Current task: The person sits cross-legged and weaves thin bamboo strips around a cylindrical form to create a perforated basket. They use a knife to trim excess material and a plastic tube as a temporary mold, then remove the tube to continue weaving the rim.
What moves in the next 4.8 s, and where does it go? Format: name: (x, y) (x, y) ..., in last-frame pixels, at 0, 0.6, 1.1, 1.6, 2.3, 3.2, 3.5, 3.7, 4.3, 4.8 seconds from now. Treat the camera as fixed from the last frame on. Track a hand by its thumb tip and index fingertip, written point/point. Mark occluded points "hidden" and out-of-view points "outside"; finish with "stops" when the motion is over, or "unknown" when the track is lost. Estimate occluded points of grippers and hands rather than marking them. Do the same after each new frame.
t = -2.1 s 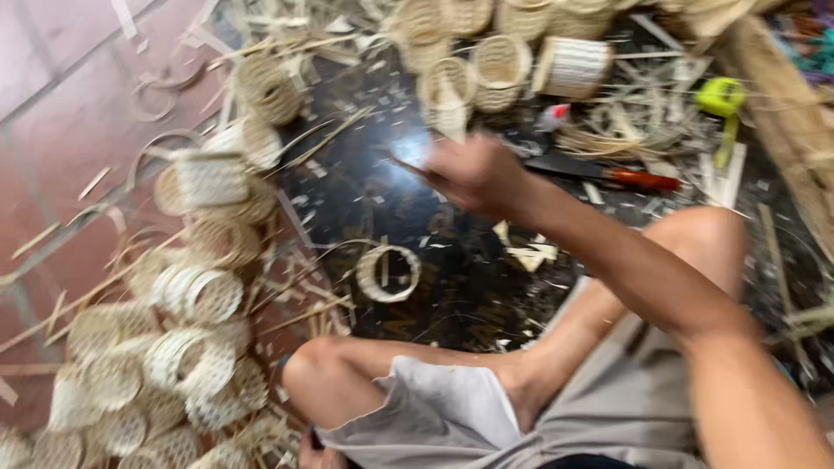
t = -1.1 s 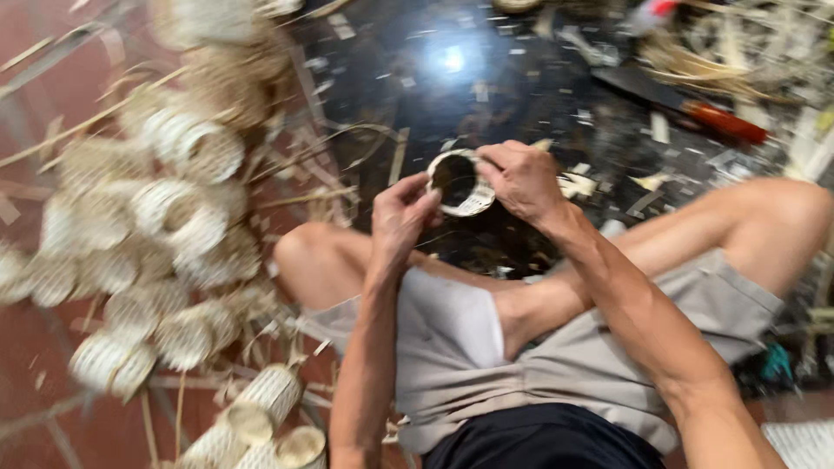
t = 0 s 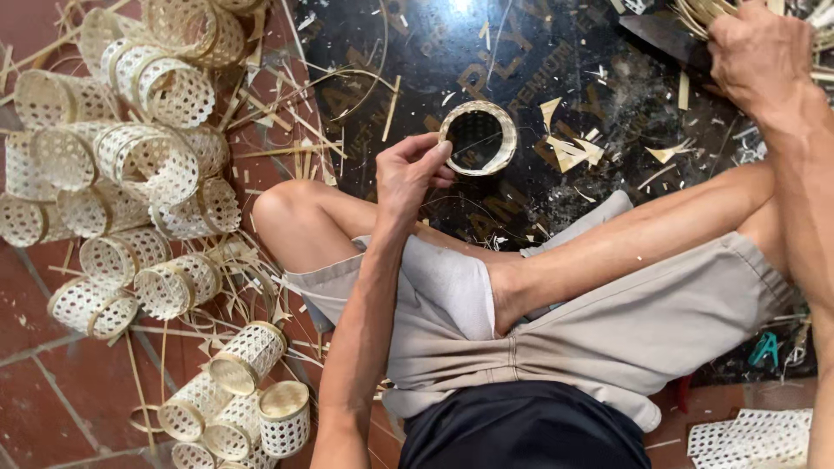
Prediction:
perforated woven bamboo cylinder basket: (477, 138) (488, 137) (490, 138) (500, 151) (497, 150) (540, 174) (544, 181) (547, 185) (543, 188) (541, 172)
thin bamboo rim ring: (477, 137) (488, 136) (490, 137) (493, 152) (494, 149) (545, 158) (552, 221) (542, 205) (541, 192) (539, 173)
left hand: (444, 145)/(445, 138) (458, 140)/(455, 131) (464, 144)/(459, 130) (481, 168)/(473, 175) (470, 157)/(462, 159) (504, 191)/(507, 176) (524, 194)/(525, 176) (525, 174)/(523, 154) (519, 177)/(510, 170) (512, 160)/(506, 154)
right hand: (713, 43)/(719, 39) (729, 37)/(724, 34) (548, 141)/(545, 145) (541, 140)/(534, 133) (525, 134)/(526, 122) (576, 134)/(578, 120) (581, 203)/(588, 189) (558, 202)/(577, 179) (573, 173)/(578, 164) (564, 144)/(572, 136)

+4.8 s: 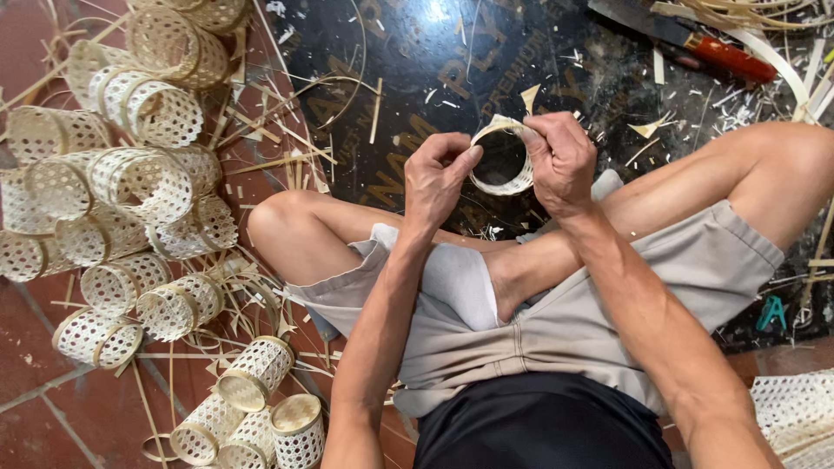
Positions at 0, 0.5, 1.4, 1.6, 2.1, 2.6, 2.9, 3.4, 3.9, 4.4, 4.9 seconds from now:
perforated woven bamboo cylinder basket: (503, 158) (481, 139) (473, 144) (475, 143) (482, 151) (493, 219) (496, 255) (505, 300) (512, 301) (503, 217) (484, 185)
thin bamboo rim ring: (502, 159) (480, 140) (473, 145) (475, 145) (482, 150) (529, 233) (544, 260) (558, 297) (564, 293) (476, 189) (484, 186)
left hand: (475, 149)/(469, 144) (459, 118)/(461, 93) (447, 121)/(450, 104) (456, 135)/(448, 106) (453, 136)/(457, 117) (452, 207)/(459, 174) (435, 241)/(444, 198) (492, 279)/(486, 248) (495, 273)/(486, 251) (434, 200)/(427, 168) (465, 180)/(452, 143)
right hand: (521, 128)/(527, 119) (494, 102)/(498, 99) (502, 103)/(503, 107) (496, 131)/(503, 102) (499, 123)/(486, 114) (504, 198)/(500, 178) (502, 242)/(499, 209) (507, 276)/(502, 241) (504, 272)/(500, 250) (541, 197)/(532, 181) (505, 169)/(507, 138)

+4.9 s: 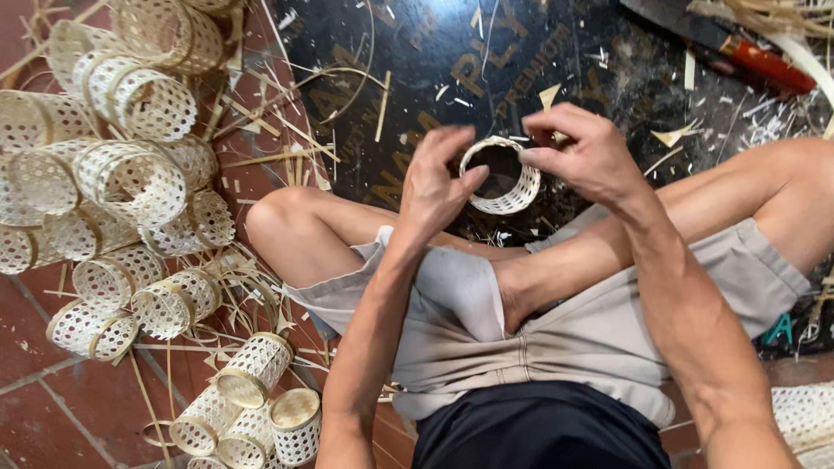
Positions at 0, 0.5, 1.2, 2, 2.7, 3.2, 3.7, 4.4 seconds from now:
perforated woven bamboo cylinder basket: (499, 175) (497, 175) (497, 168) (498, 171) (470, 166) (470, 150) (471, 117) (471, 117)
thin bamboo rim ring: (499, 176) (497, 173) (495, 167) (496, 169) (469, 167) (470, 151) (471, 117) (471, 117)
long flat bamboo strip: hidden hidden hidden hidden (794, 67) (795, 54) (540, 168) (528, 225)
left hand: (479, 168)/(466, 127) (472, 147)/(480, 114) (463, 162)/(457, 142) (462, 173)/(460, 151) (463, 128)/(477, 130) (473, 125)/(486, 130) (490, 141)/(513, 121) (447, 319)/(453, 300)
right hand: (523, 158)/(526, 123) (511, 149)/(504, 104) (541, 157)/(542, 144) (527, 175)/(532, 170) outside outside (604, 185)/(602, 172) (654, 284)/(613, 264)

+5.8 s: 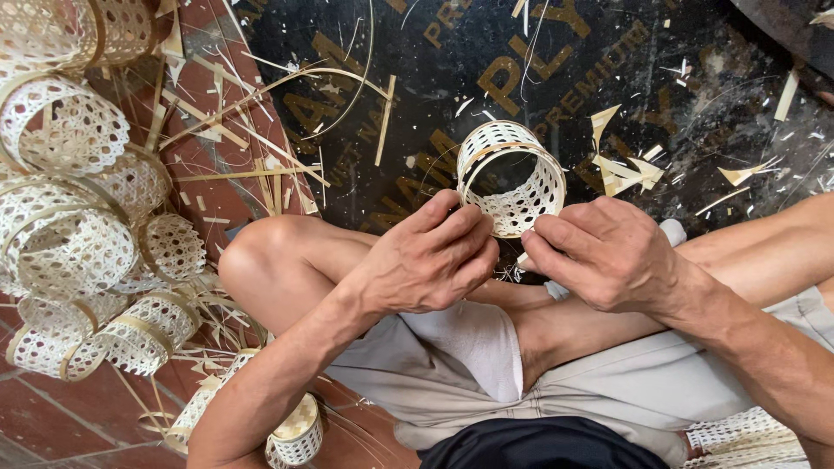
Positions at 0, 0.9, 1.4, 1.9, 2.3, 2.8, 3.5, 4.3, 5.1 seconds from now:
perforated woven bamboo cylinder basket: (509, 179) (514, 169) (514, 176) (508, 173) (503, 154) (497, 164) (478, 369) (478, 384) (478, 344)
thin bamboo rim ring: (513, 190) (515, 184) (517, 189) (510, 185) (504, 164) (498, 175) (478, 370) (479, 390) (483, 354)
long flat bamboo strip: (513, 151) (513, 145) (514, 149) (507, 143) (499, 127) (493, 134) (478, 288) (484, 299) (481, 273)
left hand: (479, 267)/(489, 236) (478, 271)/(492, 238) (482, 266)/(490, 237) (479, 255)/(488, 231) (502, 215)/(503, 189) (487, 215)/(492, 205) (481, 393)/(486, 379) (483, 401)/(484, 397) (484, 379)/(490, 363)
right hand: (531, 257)/(531, 233) (511, 230)/(511, 208) (546, 226)/(533, 223) (541, 231)/(527, 213) (538, 222)/(526, 205) (536, 223)/(521, 205) (529, 389)/(515, 371) (530, 396)/(518, 377) (527, 369)/(496, 353)

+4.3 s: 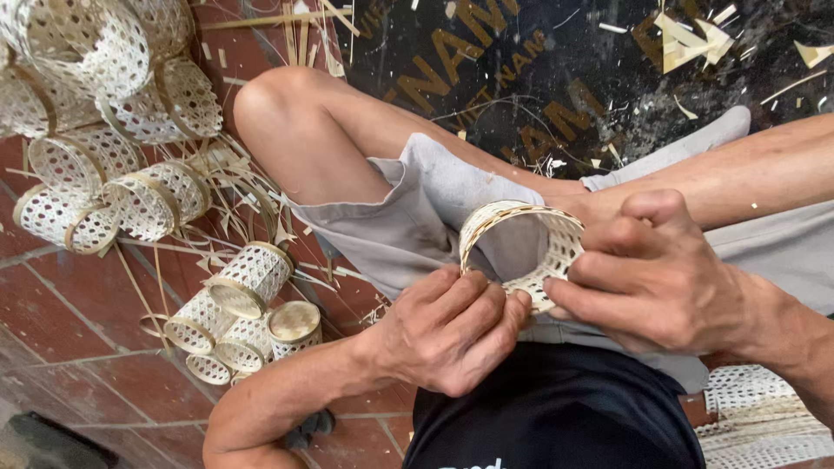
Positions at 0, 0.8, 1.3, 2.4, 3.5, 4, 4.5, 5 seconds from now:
perforated woven bamboo cylinder basket: (521, 254) (518, 221) (511, 238) (521, 236) (493, 200) (497, 200) (511, 205) (508, 208)
thin bamboo rim ring: (523, 261) (522, 232) (511, 242) (526, 243) (499, 214) (502, 209) (516, 217) (512, 221)
long flat bamboo strip: (521, 211) (522, 187) hidden (528, 194) (488, 172) (491, 163) (510, 173) (509, 174)
left hand: (513, 305)/(517, 296) (512, 293)/(523, 270) (505, 276)/(505, 259) (483, 296)/(513, 280) (450, 225)/(436, 207) (448, 231)/(429, 206) (486, 279)/(477, 274) (504, 277)/(514, 254)
right hand: (562, 312)/(553, 287) (563, 282)/(533, 259) (509, 194)/(516, 175) (537, 219)/(549, 203) (529, 278)/(506, 253) (529, 271)/(508, 247) (551, 273)/(528, 251) (554, 265)/(529, 248)

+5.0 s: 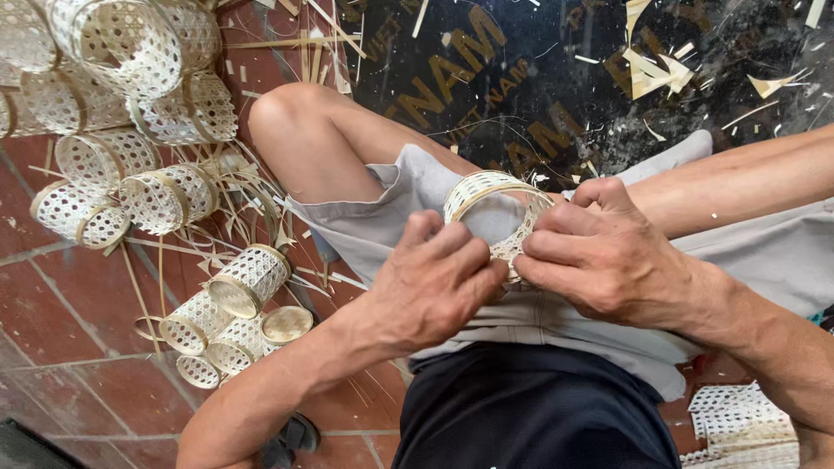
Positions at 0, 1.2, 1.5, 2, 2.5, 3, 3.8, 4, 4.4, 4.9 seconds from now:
perforated woven bamboo cylinder basket: (498, 221) (493, 252) (479, 249) (477, 251) (469, 252) (467, 254) (492, 265) (492, 259) (506, 277) (491, 258)
thin bamboo rim ring: (502, 233) (495, 259) (479, 249) (477, 254) (470, 253) (467, 254) (497, 277) (499, 270) (513, 299) (493, 273)
long flat bamboo strip: (499, 190) (492, 216) (474, 215) (476, 222) (469, 222) (466, 224) (494, 243) (497, 235) (511, 274) (490, 244)
left hand: (493, 287)/(503, 264) (483, 303)/(478, 288) (480, 289)/(472, 271) (485, 295)/(484, 266) (472, 301)/(471, 271) (468, 305)/(468, 273) (480, 332)/(485, 304) (481, 324)/(487, 295) (490, 354)/(503, 317) (483, 323)/(498, 299)
right hand: (540, 276)/(517, 259) (543, 295)/(528, 276) (515, 283)/(519, 263) (509, 286)/(512, 266) (505, 282)/(508, 262) (502, 283)/(510, 267) (540, 321)/(515, 294) (540, 314)/(513, 288) (569, 336)/(552, 320) (545, 313)/(527, 299)

